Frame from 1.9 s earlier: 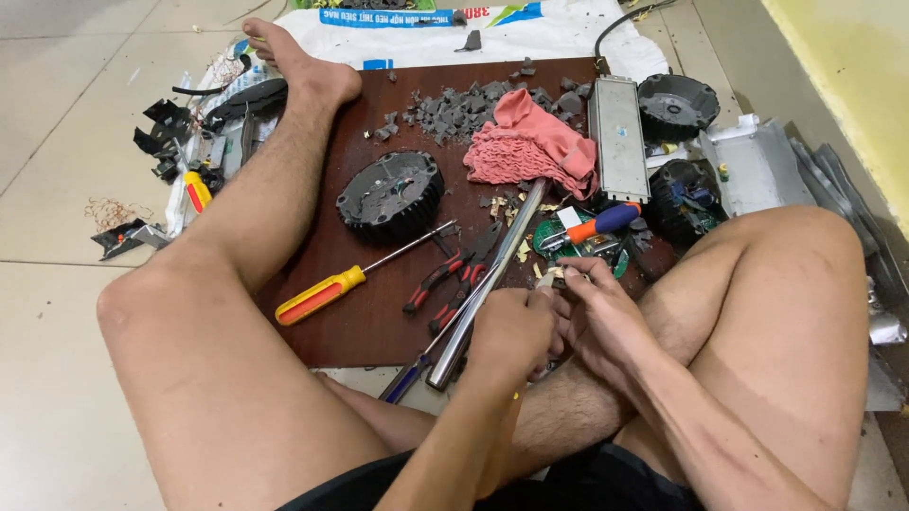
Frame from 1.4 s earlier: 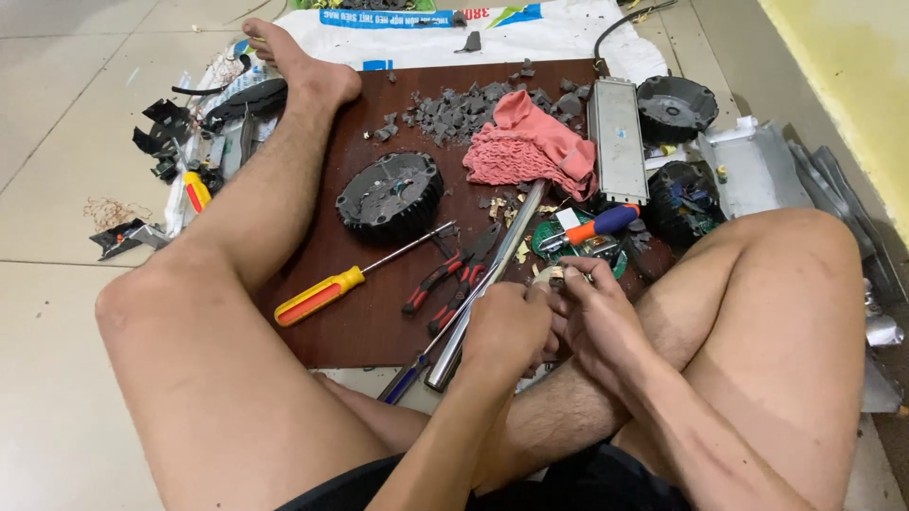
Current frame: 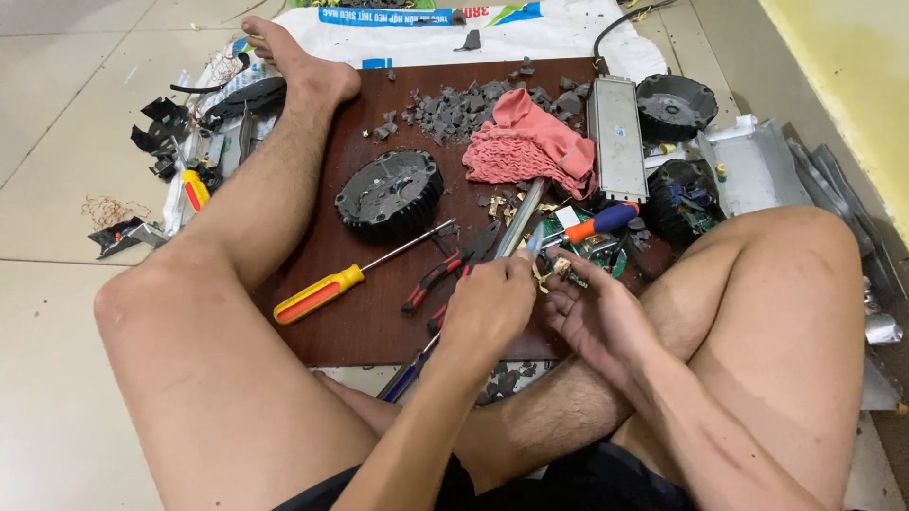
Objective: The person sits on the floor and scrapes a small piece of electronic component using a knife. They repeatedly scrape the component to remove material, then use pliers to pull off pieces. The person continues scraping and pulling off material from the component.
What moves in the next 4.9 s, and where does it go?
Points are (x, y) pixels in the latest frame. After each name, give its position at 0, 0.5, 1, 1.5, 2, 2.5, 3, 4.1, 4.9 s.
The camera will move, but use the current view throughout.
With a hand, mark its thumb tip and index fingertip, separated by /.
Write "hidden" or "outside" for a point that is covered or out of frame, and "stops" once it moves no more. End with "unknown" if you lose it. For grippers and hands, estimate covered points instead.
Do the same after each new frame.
wooden-handled knife: (508, 291) (505, 287) (501, 284) (499, 286) (501, 289) (520, 306) (545, 334) (550, 337) (559, 334)
small tape-wrapped transformer component: (562, 270) (562, 266) (552, 274) (547, 279) (548, 282) (569, 270) (571, 274) stops
left hand: (522, 258)/(522, 284) (536, 275)/(535, 287) (540, 282)/(546, 273) (524, 278)/(532, 281) (526, 282)/(531, 286) (541, 280)/(548, 307) (557, 305)/(567, 354) (556, 304)/(570, 344) (566, 305)/(570, 314)
right hand: (576, 260)/(553, 250) (576, 263)/(563, 250) (556, 260)/(538, 253) (550, 260)/(554, 278) (557, 261)/(542, 277) (586, 245)/(569, 266) (590, 245)/(561, 278) (600, 247)/(568, 274) (598, 243)/(574, 269)

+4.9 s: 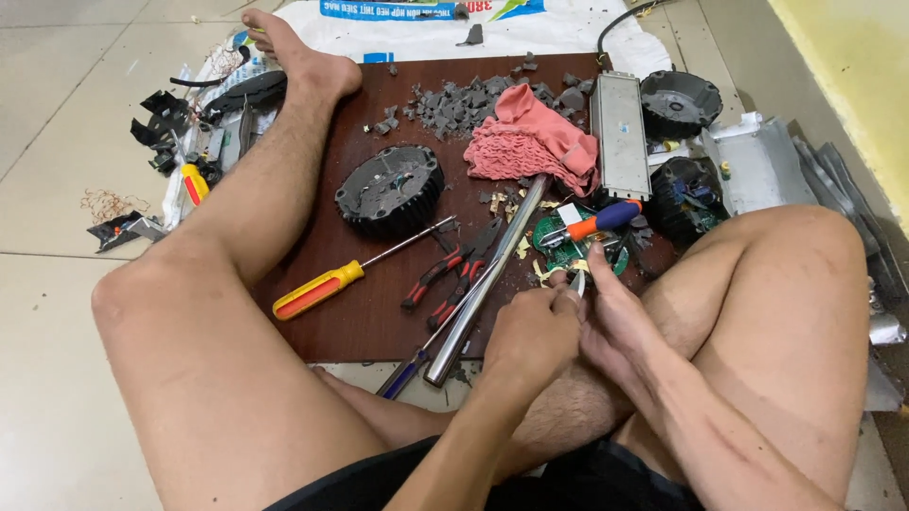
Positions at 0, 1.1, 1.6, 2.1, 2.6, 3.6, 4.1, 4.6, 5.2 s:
wooden-handled knife: (560, 334) (565, 348) (581, 386) (526, 328) (518, 315) (485, 299) (493, 304) (495, 300) (504, 303)
small tape-wrapped transformer component: (578, 270) (588, 272) (585, 279) (578, 286) (562, 289) (542, 290) (552, 278) (546, 281) (558, 281)
left hand: (568, 304)/(572, 314) (577, 291)/(596, 320) (570, 283)/(586, 300) (538, 214)/(562, 246) (571, 315)/(561, 283) (529, 302)/(542, 284) (545, 298)/(553, 270) (541, 301)/(547, 271) (555, 301)/(564, 273)
right hand: (600, 242)/(575, 268) (599, 248)/(570, 262) (599, 258)/(566, 265) (592, 254)/(571, 277) (575, 260)/(548, 267) (553, 296)/(555, 292) (571, 283)/(564, 296) (558, 294)/(559, 283) (585, 282)/(567, 292)

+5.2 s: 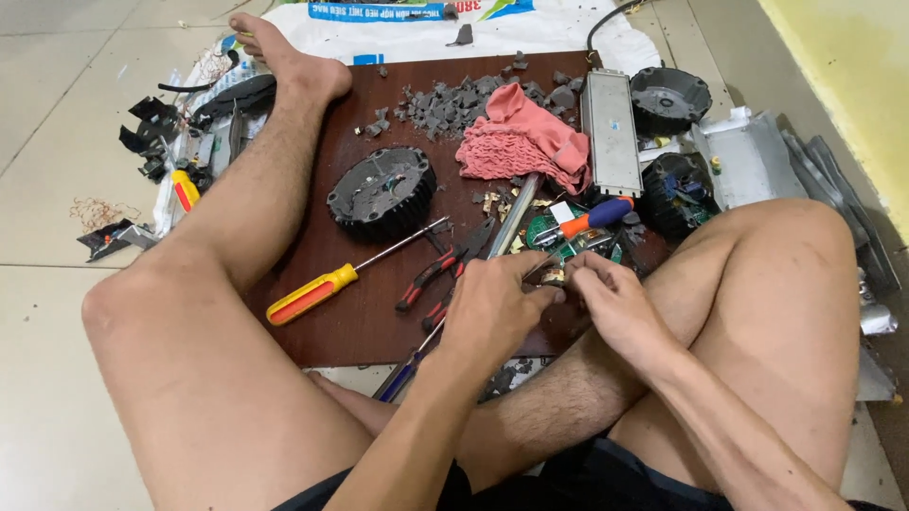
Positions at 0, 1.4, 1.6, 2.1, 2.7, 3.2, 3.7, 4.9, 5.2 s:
wooden-handled knife: (497, 301) hidden hidden hidden hidden hidden hidden (491, 330) (507, 356)
small tape-wrapped transformer component: (551, 278) (559, 260) (561, 254) (547, 263) (536, 267) (533, 263) (542, 252) (572, 249) (577, 240)
left hand: (547, 298)/(556, 270) (558, 284)/(556, 253) (562, 280)/(549, 253) (556, 284)/(545, 258) (546, 287)/(535, 261) (538, 286)/(533, 252) (550, 268)/(533, 253) (574, 240)/(496, 268) (536, 260)/(557, 306)
right hand: (577, 279)/(560, 288) (581, 260)/(577, 259) (586, 249)/(584, 253) (586, 256)/(577, 259) (624, 242)/(612, 243) (562, 249)/(562, 248) (568, 257)/(555, 252) (560, 260)/(559, 234) (575, 248)/(564, 224)

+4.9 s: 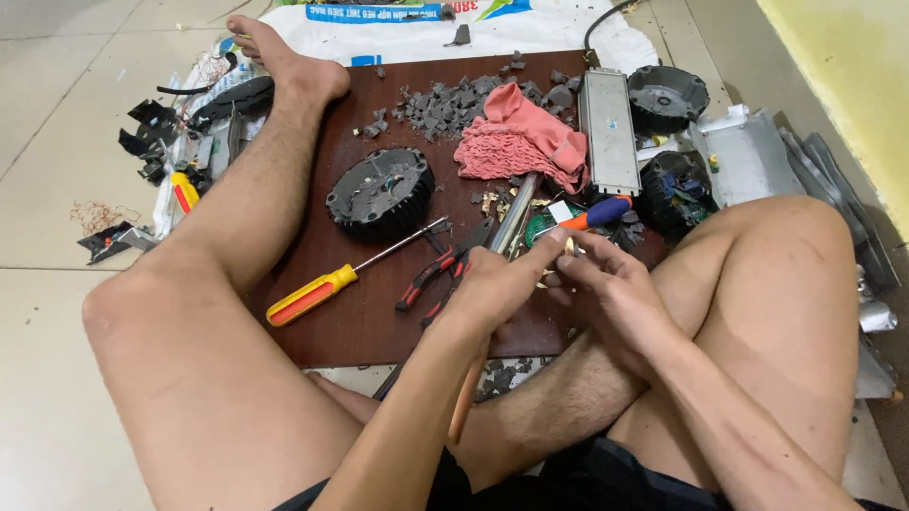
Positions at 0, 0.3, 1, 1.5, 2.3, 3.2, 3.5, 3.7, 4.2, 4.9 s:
wooden-handled knife: (490, 329) (507, 355) (517, 355) (528, 325) (490, 294) (508, 326) (500, 321) (516, 336) (487, 327) (510, 294)
small tape-wrapped transformer component: (571, 248) (576, 240) (558, 253) (560, 255) (551, 264) (565, 257) (557, 267) (564, 263) (585, 245) (567, 256)
left hand: (573, 240)/(496, 267) (535, 259)/(557, 306) (547, 275)/(564, 305) (540, 260)/(549, 281) (543, 268)/(536, 269) (539, 251)/(547, 265) (545, 254)/(543, 268) (549, 262)/(554, 270) (513, 262)/(519, 273) (552, 264)/(554, 259)
right hand: (559, 259)/(558, 234) (574, 248)/(563, 223) (569, 260)/(558, 239) (565, 262)/(557, 245) (550, 276)/(550, 253) (592, 256)/(570, 254) (576, 257)/(559, 258) (580, 249)/(567, 255) (606, 233)/(589, 237) (586, 252)/(585, 243)

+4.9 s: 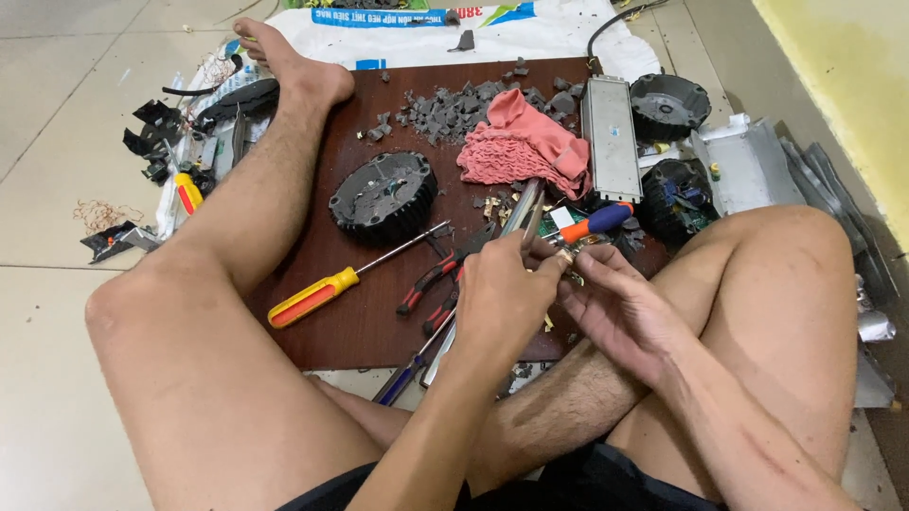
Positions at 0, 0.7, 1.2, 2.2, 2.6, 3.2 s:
wooden-handled knife: (511, 298) (500, 304) (445, 307) (411, 296) (312, 259) (469, 337)
small tape-wrapped transformer component: (568, 260) (555, 265) (571, 268) (547, 283) (550, 294) (548, 277)
left hand: (554, 268)/(555, 263) (557, 277)/(549, 292) (483, 250)/(484, 260) (405, 214)/(406, 220) (248, 232)/(268, 217) (540, 276)/(518, 279)
right hand: (587, 256)/(586, 247) (568, 256)/(568, 252) (584, 238)/(569, 250) (560, 273)/(549, 268) (559, 283)/(550, 277) (551, 289)/(552, 260)

